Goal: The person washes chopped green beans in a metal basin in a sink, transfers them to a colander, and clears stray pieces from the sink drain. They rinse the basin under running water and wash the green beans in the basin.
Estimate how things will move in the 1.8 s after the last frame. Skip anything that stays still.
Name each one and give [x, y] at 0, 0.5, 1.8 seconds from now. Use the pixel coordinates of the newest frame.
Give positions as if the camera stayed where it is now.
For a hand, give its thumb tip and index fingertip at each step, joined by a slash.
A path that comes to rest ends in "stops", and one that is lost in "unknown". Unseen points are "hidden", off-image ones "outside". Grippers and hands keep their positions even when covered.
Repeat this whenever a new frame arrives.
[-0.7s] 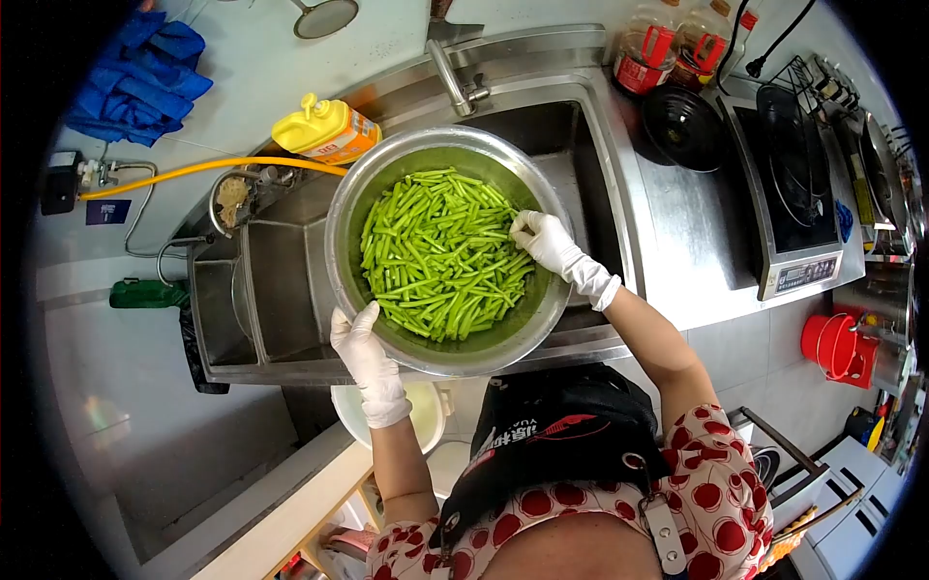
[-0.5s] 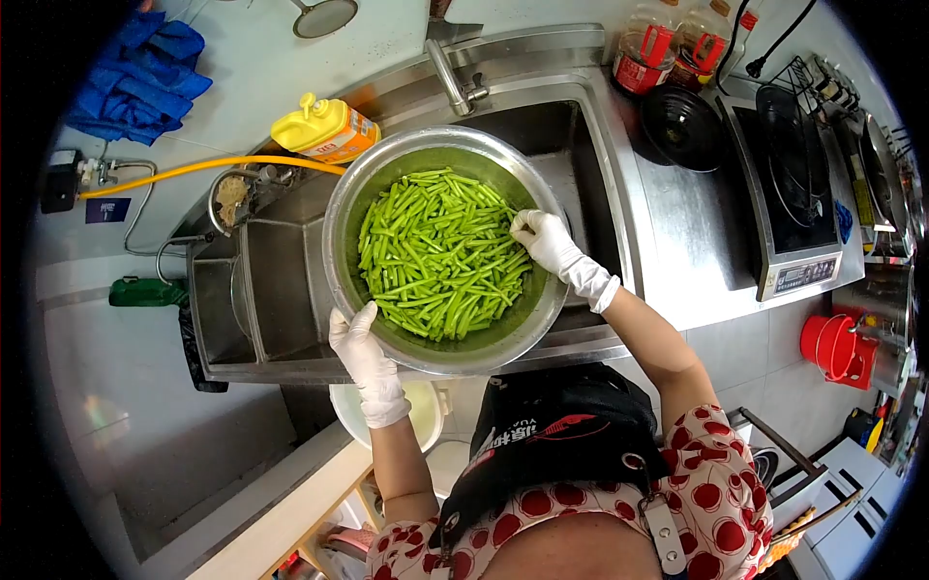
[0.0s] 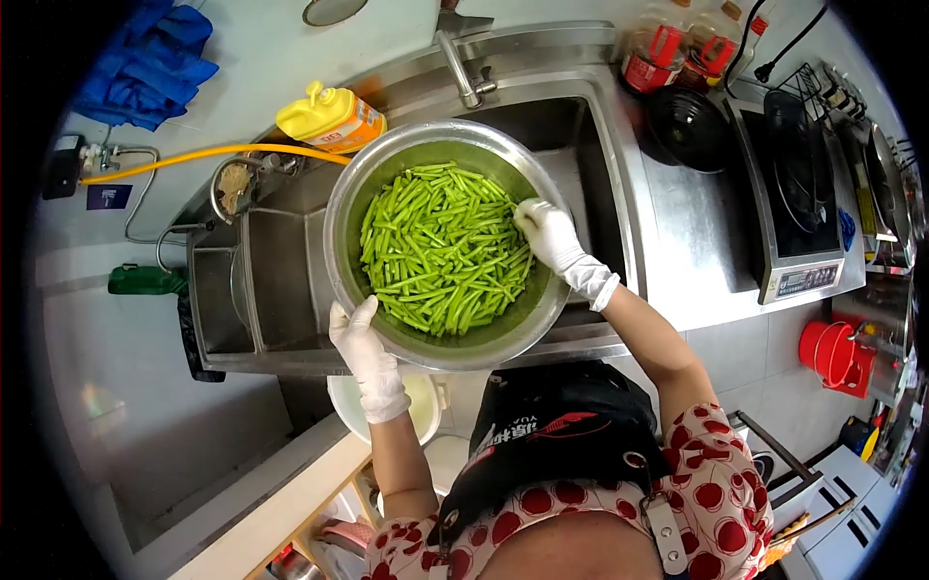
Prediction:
left hand: [373, 299]/[364, 293] [382, 300]/[372, 291] [367, 303]/[356, 274]
right hand: [521, 217]/[520, 216] [614, 169]/[611, 161] [415, 272]/[458, 245]

